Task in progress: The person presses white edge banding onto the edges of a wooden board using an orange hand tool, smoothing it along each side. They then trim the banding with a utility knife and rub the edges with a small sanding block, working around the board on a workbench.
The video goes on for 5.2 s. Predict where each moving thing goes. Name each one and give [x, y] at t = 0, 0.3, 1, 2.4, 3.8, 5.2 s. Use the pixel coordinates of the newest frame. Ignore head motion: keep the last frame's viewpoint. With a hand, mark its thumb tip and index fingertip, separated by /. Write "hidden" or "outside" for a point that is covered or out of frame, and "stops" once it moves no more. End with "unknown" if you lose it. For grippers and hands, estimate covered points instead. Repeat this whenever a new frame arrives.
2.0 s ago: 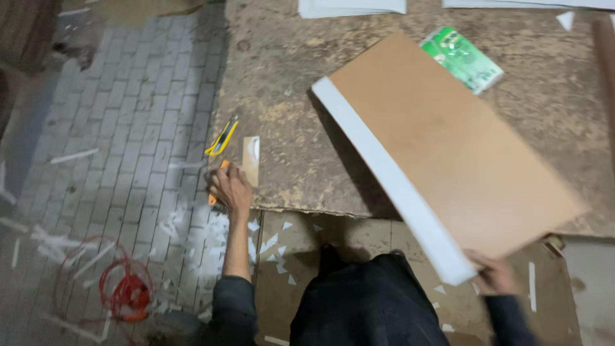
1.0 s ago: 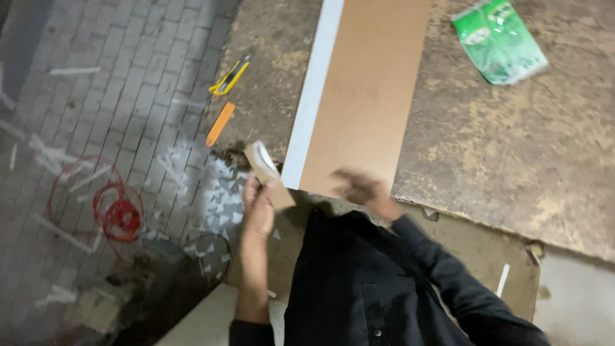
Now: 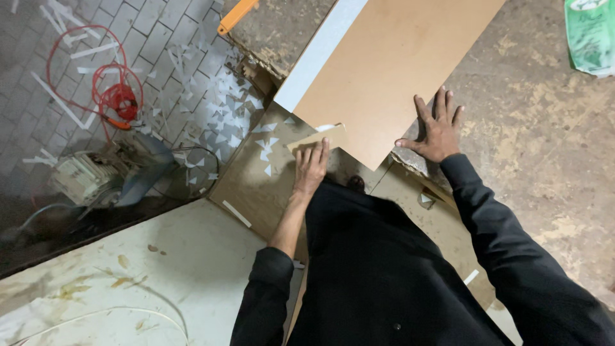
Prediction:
small tan glue spreader block: [317, 140] [323, 162] [317, 138] [286, 110] [359, 180] [310, 152]
left hand: [323, 154]/[326, 135] [327, 178]/[330, 157] [305, 153]/[308, 139] [292, 139]/[291, 120] [350, 181]/[352, 167] [305, 180]/[304, 160]
right hand: [396, 146]/[418, 97] [392, 145]/[414, 96] [390, 143]/[412, 95] [389, 136]/[407, 92] stops

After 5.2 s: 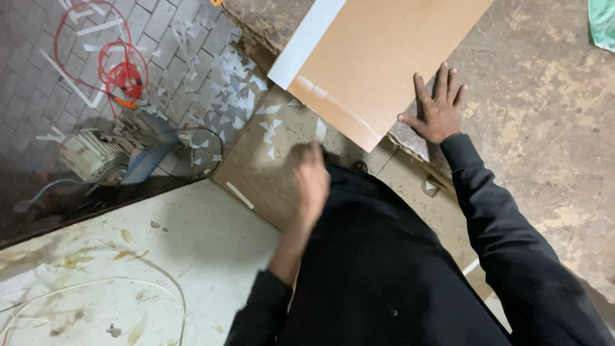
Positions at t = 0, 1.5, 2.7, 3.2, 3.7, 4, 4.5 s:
small tan glue spreader block: [318, 136] [272, 69] [264, 6] stops
short white edge banding strip: hidden hidden hidden hidden outside outside [372, 127]
left hand: [313, 165]/[312, 145] [266, 63]/[267, 56] [252, 59]/[237, 49] unknown
right hand: [398, 120]/[418, 76] [383, 167]/[380, 161] outside outside outside outside [362, 138]/[408, 108]

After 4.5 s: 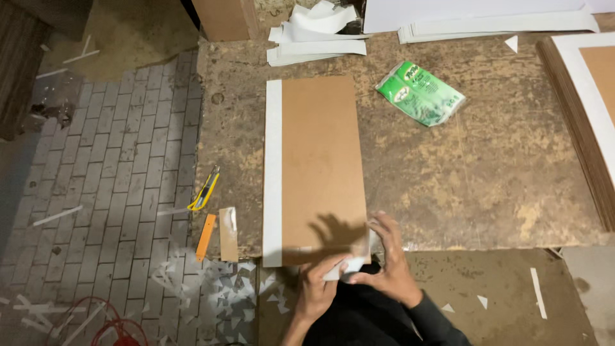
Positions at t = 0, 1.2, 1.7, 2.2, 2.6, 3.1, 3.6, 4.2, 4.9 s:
short white edge banding strip: [354, 263] [321, 249] stops
left hand: [337, 264]/[342, 252] [276, 247]/[272, 244] [271, 252]/[266, 244] [270, 254]/[265, 245] [270, 254]/[264, 245] [271, 253]/[263, 243] [271, 253]/[257, 237] [270, 256]/[267, 246] [270, 255]/[271, 248]
right hand: [354, 276]/[363, 236] [374, 247]/[382, 244] [374, 247]/[383, 244] [374, 249]/[383, 245] [375, 250]/[384, 246] [375, 250]/[384, 246] [375, 250]/[384, 246] [372, 252]/[378, 245] [308, 287]/[320, 251]

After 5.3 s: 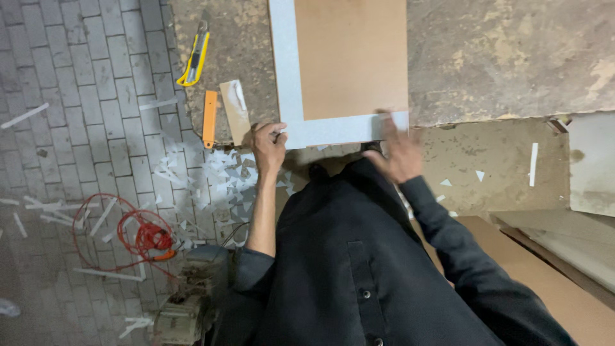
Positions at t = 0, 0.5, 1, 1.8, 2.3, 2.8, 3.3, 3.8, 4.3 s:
brown wooden board with white edging: [341, 46] [341, 46] [338, 22] [340, 34] [342, 34] [341, 35] [340, 39] outside [462, 13]
flat orange hand tool: [209, 118] [209, 118] [197, 120] [306, 126] [283, 127] [276, 124] [423, 126] [342, 151] [311, 123]
left hand: [285, 135]/[283, 125] [230, 110]/[220, 105] [209, 128]/[192, 121] [305, 137]/[294, 121] [289, 138]/[276, 122] [284, 137]/[272, 118] [404, 143]/[404, 120] [331, 152]/[333, 143] [300, 122]/[304, 116]
right hand: [363, 155]/[384, 118] [322, 147]/[326, 118] [411, 125]/[407, 130] [395, 122]/[391, 129] [395, 122]/[394, 132] [397, 123]/[394, 131] [426, 108]/[395, 126] [391, 29]/[373, 33] [409, 116]/[413, 101]

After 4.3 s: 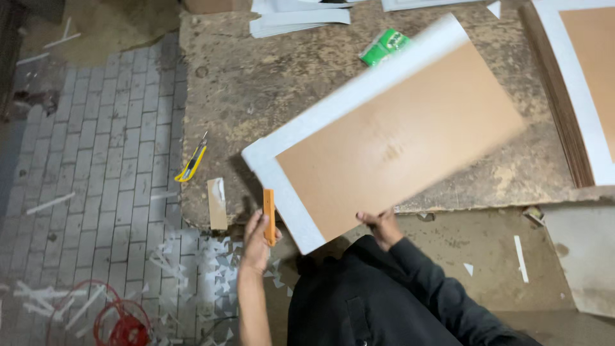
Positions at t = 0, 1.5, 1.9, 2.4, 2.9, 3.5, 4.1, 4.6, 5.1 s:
brown wooden board with white edging: [384, 139] [369, 188] [366, 176] stops
flat orange hand tool: [269, 216] [327, 174] stops
small tan glue spreader block: [217, 204] [243, 225] [311, 218] [337, 253] [335, 235] [285, 234] [290, 228] [324, 242] [299, 245]
left hand: [266, 215]/[271, 210] [253, 227]/[237, 219] [313, 234]/[313, 213] [334, 273]/[334, 251] [331, 252]/[322, 236] [300, 244]/[290, 229] [300, 241]/[289, 226] [333, 245]/[326, 229] [312, 262]/[299, 250]
right hand: [359, 211]/[363, 199] [445, 226]/[439, 225] [464, 212]/[456, 210] [463, 206]/[452, 204] [462, 209]/[456, 207] stops

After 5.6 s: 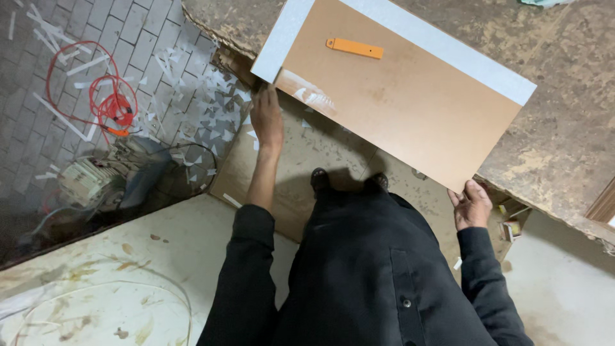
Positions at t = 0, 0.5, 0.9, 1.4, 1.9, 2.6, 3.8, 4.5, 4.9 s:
small tan glue spreader block: [274, 84] [348, 112] [336, 122] [392, 146] [324, 132] [358, 145] [380, 148] [427, 183] [439, 186]
left hand: [274, 100]/[271, 80] [347, 139]/[348, 122] [327, 140]/[331, 126] [385, 160]/[386, 146] [335, 140]/[334, 125] [376, 159]/[376, 146] [387, 178]/[387, 161] [421, 194]/[421, 177] [439, 202]/[441, 184]
right hand: [471, 179]/[467, 175] [470, 184]/[464, 177] [475, 189]/[466, 179] [470, 190]/[457, 176] [470, 192]/[458, 176] [469, 196]/[456, 177] [475, 194]/[448, 173] [478, 191]/[456, 176] [478, 192]/[452, 177]

